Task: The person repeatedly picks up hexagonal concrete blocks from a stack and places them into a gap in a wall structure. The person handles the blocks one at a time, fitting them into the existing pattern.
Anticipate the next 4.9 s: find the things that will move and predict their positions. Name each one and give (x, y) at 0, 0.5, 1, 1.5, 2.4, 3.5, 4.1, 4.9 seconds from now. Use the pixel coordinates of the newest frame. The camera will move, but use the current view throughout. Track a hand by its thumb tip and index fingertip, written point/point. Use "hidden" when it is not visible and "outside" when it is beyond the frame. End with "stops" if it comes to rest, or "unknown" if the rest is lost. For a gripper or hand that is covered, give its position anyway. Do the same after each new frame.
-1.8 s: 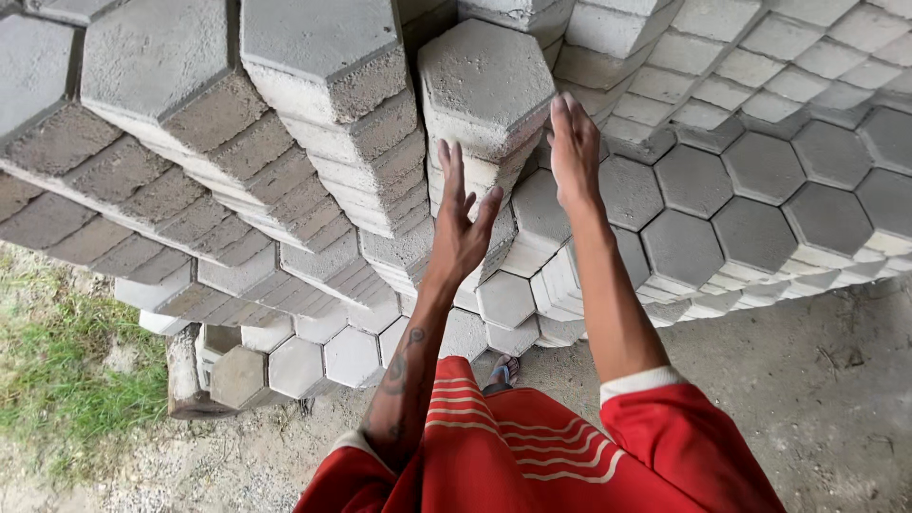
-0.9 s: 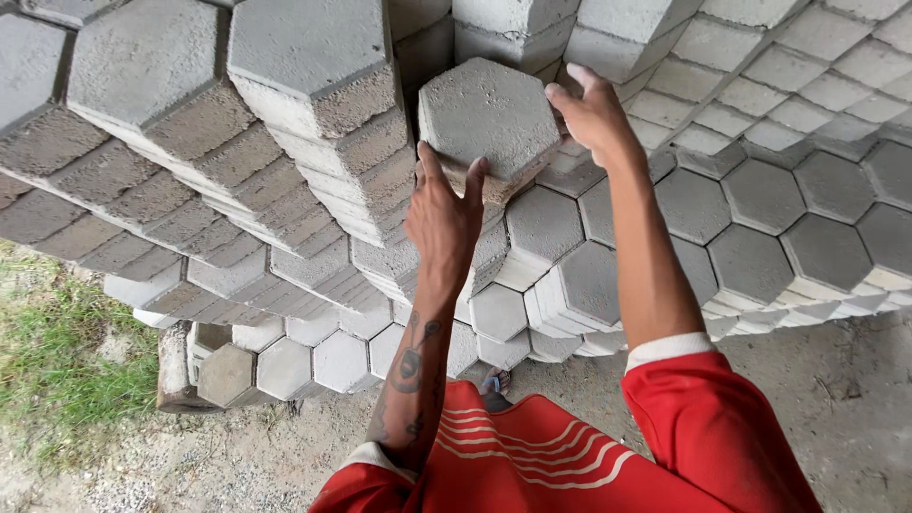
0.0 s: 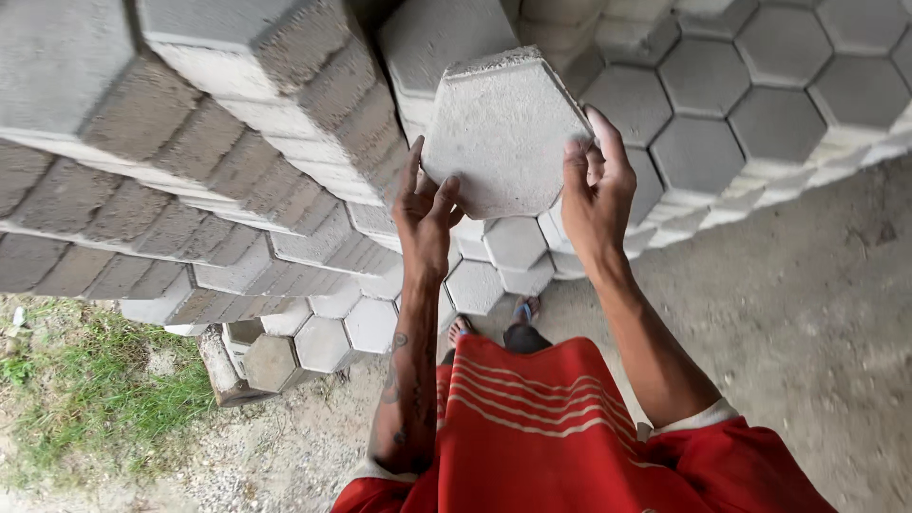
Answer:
hexagonal concrete block: (502, 137) (522, 292) (513, 272) (519, 258) (511, 250) (511, 250) (516, 241) (516, 241)
left hand: (452, 180)/(419, 141) (500, 278)/(482, 263) (503, 253)/(491, 241) (509, 254)/(497, 230) (503, 257)/(515, 226) (518, 256)/(519, 229) (498, 268)/(505, 235) (434, 196)/(444, 195)
right hand: (575, 145)/(590, 110) (559, 285)/(570, 277) (536, 257)/(549, 251) (538, 256)/(554, 239) (533, 257)/(528, 235) (530, 263)/(547, 243) (532, 265)/(542, 259) (514, 184)/(507, 190)

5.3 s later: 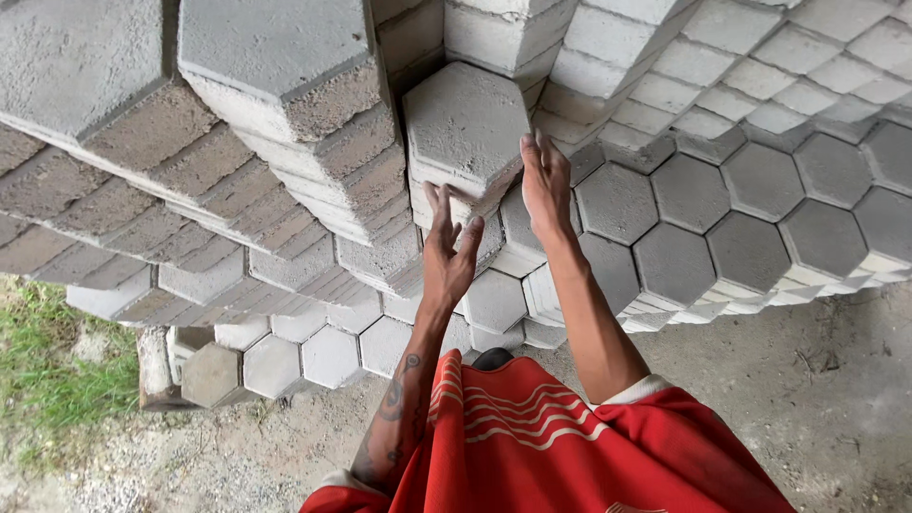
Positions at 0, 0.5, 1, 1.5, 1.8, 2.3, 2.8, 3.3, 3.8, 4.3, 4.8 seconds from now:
hexagonal concrete block: (465, 125) (488, 152) (487, 155) (490, 273) (491, 342) (498, 314) (499, 309) (494, 313) (499, 300) (502, 291) (502, 291)
left hand: (483, 217)/(442, 185) (467, 192)/(428, 182) (466, 201)/(424, 187) (437, 285)/(427, 261) (466, 325)/(455, 316) (484, 293)/(475, 287) (492, 323)/(491, 294) (480, 326)/(494, 300) (488, 315)/(500, 291) (476, 330)/(483, 297) (433, 336)/(429, 324)
right hand: (523, 126)/(531, 126) (570, 176)/(556, 188) (514, 122)/(530, 102) (533, 286)/(549, 264) (523, 346)/(532, 341) (523, 314)/(532, 313) (499, 326)/(522, 300) (496, 337)/(503, 309) (503, 324)/(511, 295) (508, 332)/(516, 306) (517, 367)/(517, 358)

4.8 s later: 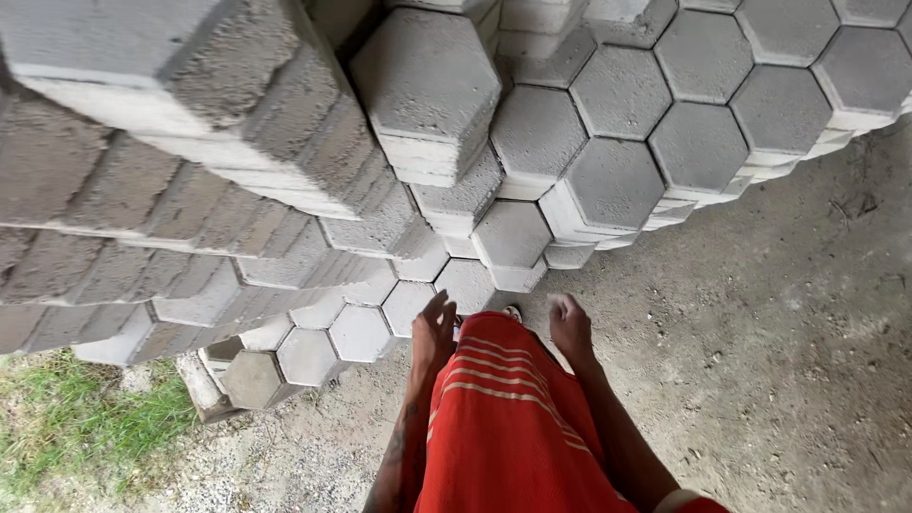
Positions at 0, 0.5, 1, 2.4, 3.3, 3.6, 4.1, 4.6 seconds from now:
hexagonal concrete block: (425, 78) (425, 78) (446, 109) (527, 254) (523, 244) (520, 246) (523, 223) (524, 221)
left hand: (456, 302)/(448, 289) (450, 187)/(402, 155) (440, 154)/(393, 155) (487, 267)/(474, 249) (503, 246)/(488, 229) (510, 279)/(518, 252) (514, 245)/(520, 225) (513, 255)/(520, 232)
right hand: (551, 307)/(548, 297) (484, 78)/(498, 65) (498, 155)/(509, 142) (569, 259)/(584, 239) (539, 248)/(564, 235) (521, 278)/(529, 249) (525, 251)/(531, 229) (524, 252)/(534, 225)

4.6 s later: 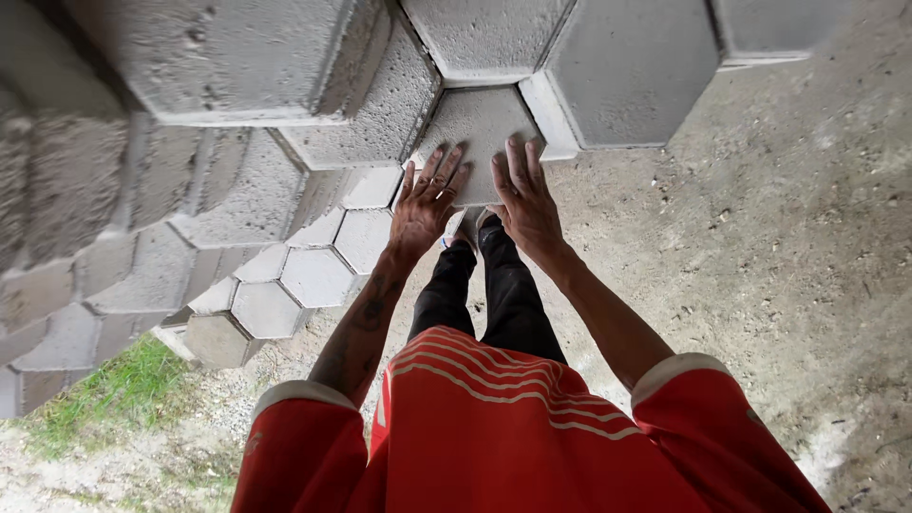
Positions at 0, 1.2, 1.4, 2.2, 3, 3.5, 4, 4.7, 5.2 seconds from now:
hexagonal concrete block: (477, 140) (465, 204) (465, 204) (465, 204) (465, 204) (465, 204) (465, 204) hidden hidden
hexagonal concrete block: (235, 57) (235, 57) (235, 57) (259, 37) (442, 213) (495, 208) (495, 197) (487, 157) (474, 168)
left hand: (465, 202)/(470, 169) (244, 244)/(229, 186) (244, 217)/(197, 157) (192, 188)/(156, 164) (356, 312)/(328, 257) (452, 244)/(432, 203) (487, 274)/(471, 222) (472, 239)/(476, 189) (456, 248)/(435, 201)
right hand: (481, 200)/(490, 157) (352, 20)/outside outside outside (514, 316)/(551, 224) (544, 233)/(567, 209) (513, 282)/(534, 235) (516, 235)/(513, 195) (516, 248)/(510, 206)

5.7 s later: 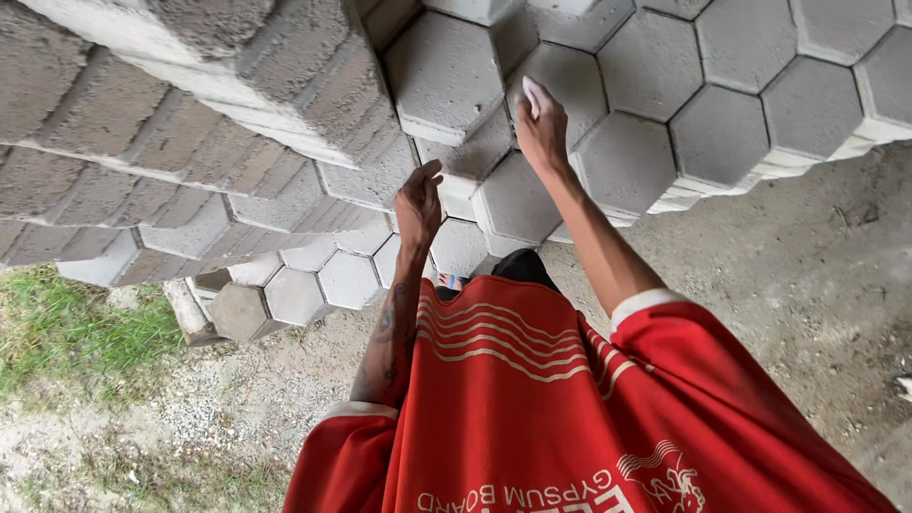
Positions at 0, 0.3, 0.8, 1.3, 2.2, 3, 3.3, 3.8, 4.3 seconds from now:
hexagonal concrete block: (445, 77) (445, 86) (459, 120) (465, 134) (470, 159) (468, 133) (466, 139) (535, 229) (538, 226)
left hand: (427, 180)/(439, 165) (413, 157)/(410, 144) (421, 156)/(416, 160) (426, 150)/(415, 164) (418, 151)/(418, 160) (420, 147)/(418, 146) (426, 154)/(428, 143) (511, 215)/(500, 211) (523, 250)/(501, 208)
right hand: (521, 95)/(524, 79) (501, 83)/(521, 100) (484, 165)/(501, 113) (518, 141)/(508, 138) (515, 208)/(490, 203) (540, 109)/(538, 95) (503, 118)/(512, 108) (567, 240)/(581, 225) (546, 263)/(588, 228)

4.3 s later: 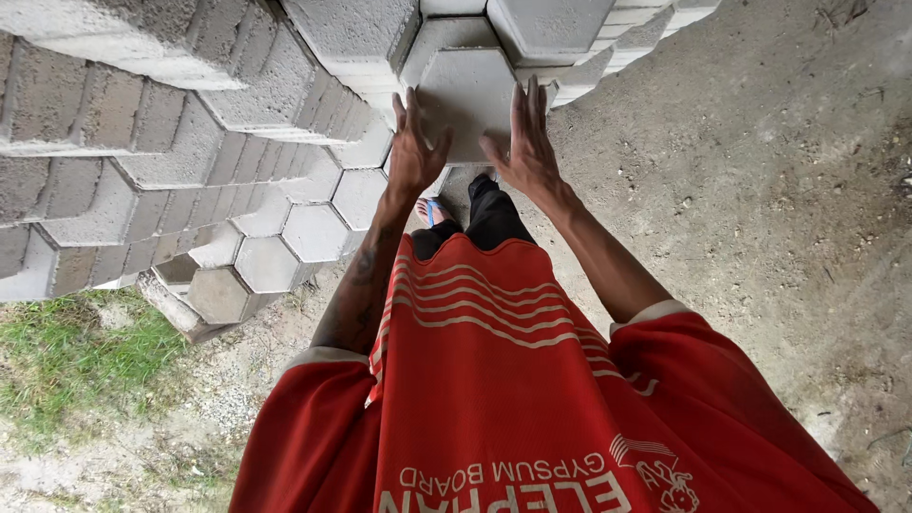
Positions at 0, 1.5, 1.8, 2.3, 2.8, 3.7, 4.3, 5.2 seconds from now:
hexagonal concrete block: (466, 104) (459, 72) stops
left hand: (449, 131)/(410, 87) (437, 131)/(427, 104) (420, 102)/(412, 75) (519, 107)/(522, 83) (353, 136)/(364, 122) (328, 178)/(336, 160) (81, 222)/(107, 188) outside
right hand: (479, 139)/(516, 83) (447, 116)/(462, 59) (518, 131)/(553, 126) (546, 140)/(553, 126) (421, 117)/(412, 108) (451, 146)/(450, 137) (292, 219)/(297, 196) unknown

